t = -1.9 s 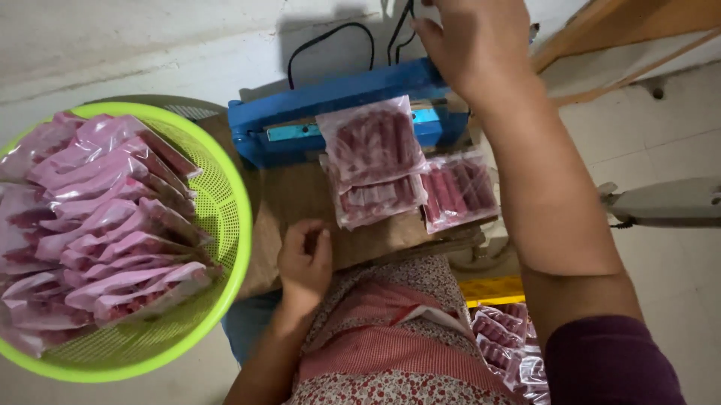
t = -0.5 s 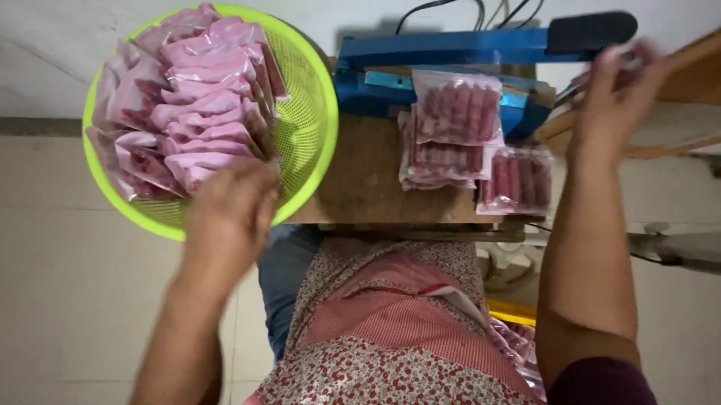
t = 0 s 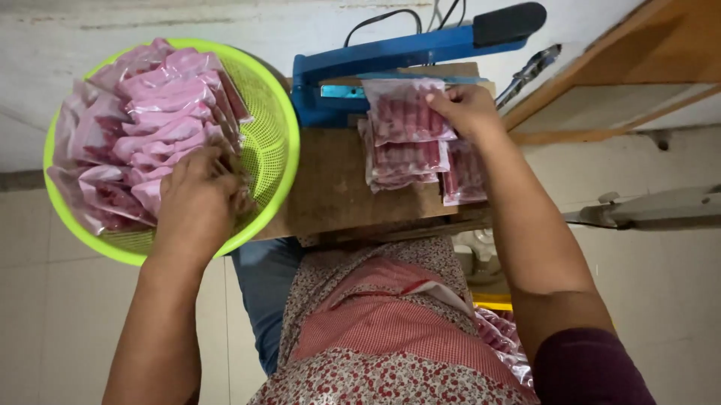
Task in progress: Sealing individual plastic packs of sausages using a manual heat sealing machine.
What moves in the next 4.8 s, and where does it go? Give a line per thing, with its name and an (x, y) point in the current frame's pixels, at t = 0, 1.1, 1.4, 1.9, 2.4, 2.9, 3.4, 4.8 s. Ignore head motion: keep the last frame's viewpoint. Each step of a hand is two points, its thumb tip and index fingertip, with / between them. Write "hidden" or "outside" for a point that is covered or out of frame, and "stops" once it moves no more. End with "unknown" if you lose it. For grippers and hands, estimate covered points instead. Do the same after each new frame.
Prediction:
plastic pack of sausages: (408, 110) (471, 170) stops
plastic pack of sausages: (225, 186) (423, 181) (457, 156) (427, 154) (398, 119) (405, 107) stops
plastic pack of sausages: hidden hidden hidden hidden hidden hidden (205, 179) (185, 193)
left hand: (245, 200)/(243, 186) (423, 161)/(431, 165) (450, 131)/(446, 100) (406, 131)/(405, 127) (360, 85)/(360, 87) (373, 107)/(362, 102) (351, 180)/(351, 171) (191, 207)/(188, 171)
right hand: (429, 98)/(441, 104) (465, 183)/(462, 122) (446, 172)/(443, 165) (467, 136)/(460, 140) (428, 82)/(432, 87) (473, 70)/(477, 70) outside (532, 34)/(528, 44)

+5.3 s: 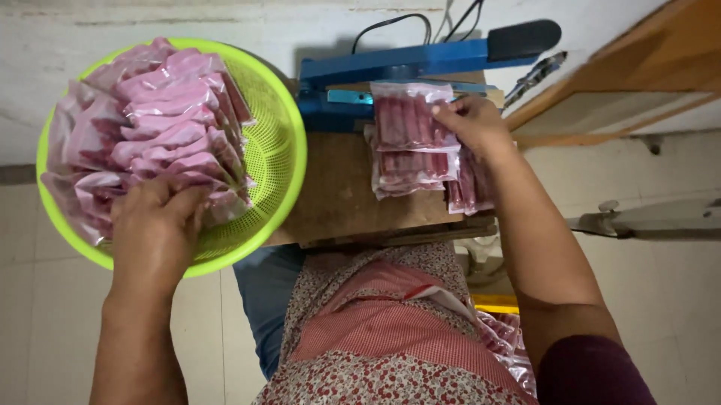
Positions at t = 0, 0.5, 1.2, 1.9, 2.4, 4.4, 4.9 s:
blue heat sealer with lever: (426, 62) (426, 62) (426, 62) (426, 62) (426, 62) (419, 64) (399, 84)
plastic pack of sausages: (413, 116) (411, 115) (497, 156) (497, 172) stops
plastic pack of sausages: (203, 194) (205, 193) (157, 177) (459, 192) (460, 164) (422, 111) (422, 111)
left hand: (205, 206)/(207, 189) (216, 214)/(210, 188) (100, 189)/(103, 191) (461, 196)/(467, 173) (430, 152)/(421, 144) (392, 187)/(396, 175) (397, 212)/(400, 205)
right hand: (432, 108)/(449, 115) (430, 117)/(454, 97) (524, 154)/(546, 110) (443, 203)/(442, 187) (459, 182)/(465, 160) (524, 6)/outside (511, 63)/(496, 33)

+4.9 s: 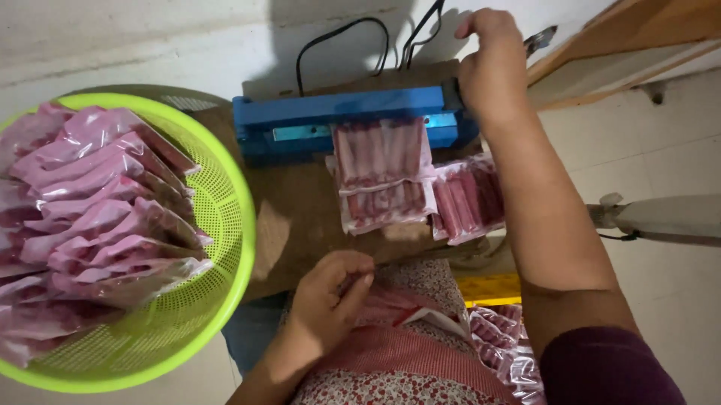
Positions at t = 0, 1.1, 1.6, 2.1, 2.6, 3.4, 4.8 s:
blue heat sealer with lever: (355, 110) (383, 80) stops
plastic pack of sausages: (381, 152) (381, 152) (379, 146) (344, 183) (297, 213) stops
plastic pack of sausages: (141, 281) (154, 281) (157, 274) (153, 284) (249, 287) (395, 217) (387, 140)
left hand: (366, 276)/(369, 266) (142, 295)/(141, 254) (154, 276)/(143, 263) (121, 290)/(110, 280) (229, 293)/(231, 282) (356, 198)/(354, 193) (345, 135)/(332, 135)
right hand: (486, 66)/(464, 33) (473, 95)/(496, 88) (403, 132)/(424, 135) (362, 183)/(368, 159) (276, 345)/(248, 239) (398, 222)/(405, 207) (464, 91)/(473, 91)

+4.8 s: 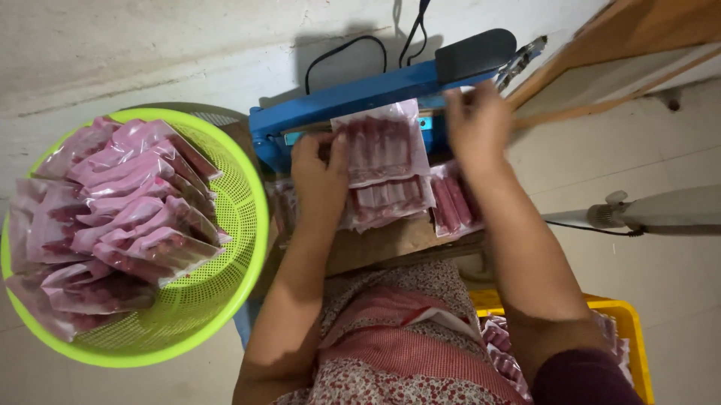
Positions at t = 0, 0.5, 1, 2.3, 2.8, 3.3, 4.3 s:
blue heat sealer with lever: (377, 90) (371, 95) (357, 116) (376, 92) stops
plastic pack of sausages: (381, 143) (377, 151) (377, 151) (377, 151) (369, 152) (366, 155) hidden
plastic pack of sausages: (163, 250) (163, 250) (163, 250) (172, 244) (175, 243) (177, 242) (291, 250)
left hand: (342, 139)/(332, 140) (353, 214)/(347, 205) (342, 243)/(339, 233) (166, 248)/(164, 212) (174, 241)/(172, 205) (177, 243)/(178, 217) (283, 222)/(286, 240)
right hand: (451, 97)/(460, 97) (454, 20)/(464, 14) (453, 62)/(447, 55) (478, 90)/(498, 84) (390, 143)/(416, 124) (383, 150)/(408, 112) (272, 277)/(248, 232)

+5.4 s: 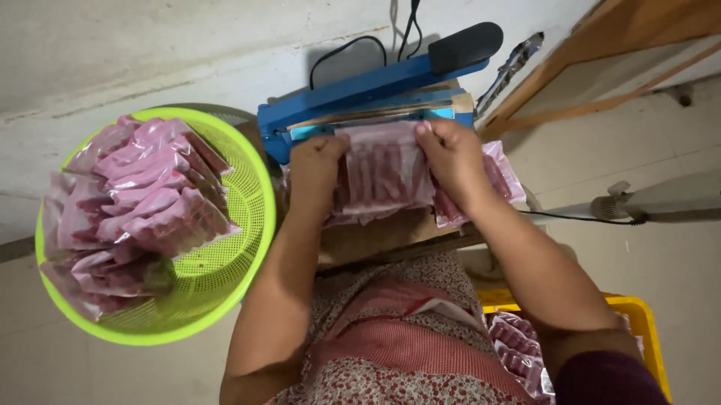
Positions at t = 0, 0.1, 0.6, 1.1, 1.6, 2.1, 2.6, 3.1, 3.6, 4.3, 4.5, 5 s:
blue heat sealer with lever: (374, 88) (374, 88) (374, 88) (374, 78) (361, 109) (363, 106) (373, 100) (378, 86) stops
plastic pack of sausages: (383, 166) (384, 156) (382, 137) (380, 142) (380, 142) (380, 142) (380, 142) (380, 141) (377, 148) (302, 179) stops
plastic pack of sausages: hidden hidden (184, 224) (184, 224) (184, 224) (184, 224) (192, 220) (210, 212) (200, 217) (271, 226) (328, 201) (369, 202)
left hand: (345, 139)/(345, 142) (341, 131)/(343, 137) (353, 131)/(333, 127) (340, 172)/(327, 161) (316, 239)/(316, 230) (309, 250)/(310, 242) (164, 240)/(167, 207) (198, 205)/(186, 186) (170, 219)/(168, 220) (229, 213)/(235, 210) (292, 202)/(295, 235) (340, 193)/(334, 178)
right hand: (419, 130)/(417, 137) (412, 116)/(410, 122) (420, 96)/(428, 97) (477, 25)/(482, 17) (462, 48)/(452, 29) (466, 48)/(454, 33) (471, 64)/(483, 50) (417, 125)/(431, 129) (398, 138)/(404, 132) (284, 253)/(257, 183) (309, 247)/(304, 229) (404, 167)/(392, 173)

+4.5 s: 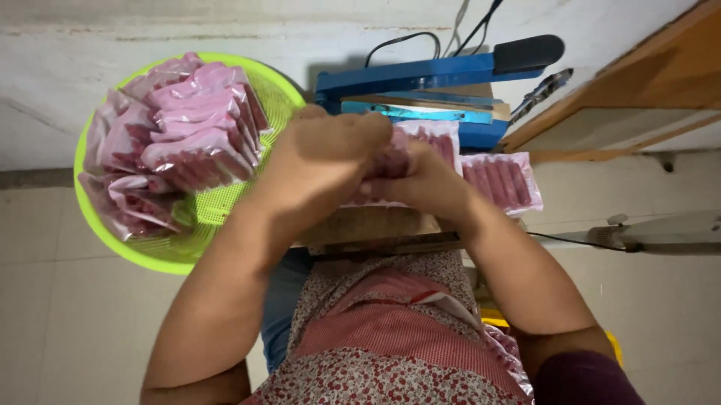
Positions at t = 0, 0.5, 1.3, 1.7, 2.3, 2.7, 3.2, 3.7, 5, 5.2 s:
blue heat sealer with lever: (435, 72) (435, 72) (435, 72) (435, 72) (428, 75) (408, 99) (407, 97) (434, 84) (442, 72) (442, 72)
plastic pack of sausages: (389, 158) (414, 174) (424, 132) (434, 126) stops
plastic pack of sausages: (201, 158) (201, 158) (201, 158) (201, 158) (201, 158) (201, 158) (201, 158) (201, 158) (224, 161) (225, 162)
left hand: (376, 139)/(374, 169) (398, 154)/(395, 139) (403, 105)/(388, 104) (407, 122)/(400, 110) (411, 170)/(412, 153) (408, 182)/(407, 167) (395, 210)/(397, 195) (301, 218)/(304, 207) (214, 152)/(216, 149) (213, 151)/(211, 148)
right hand: (365, 195)/(360, 180) (454, 146)/(441, 151) (453, 97)/(452, 101) (476, 100)/(477, 100) (508, 34)/(521, 21) (497, 62)/(498, 54) (497, 58)/(501, 45) (510, 92)/(553, 62) (361, 149)/(369, 130) (329, 198)/(336, 139)

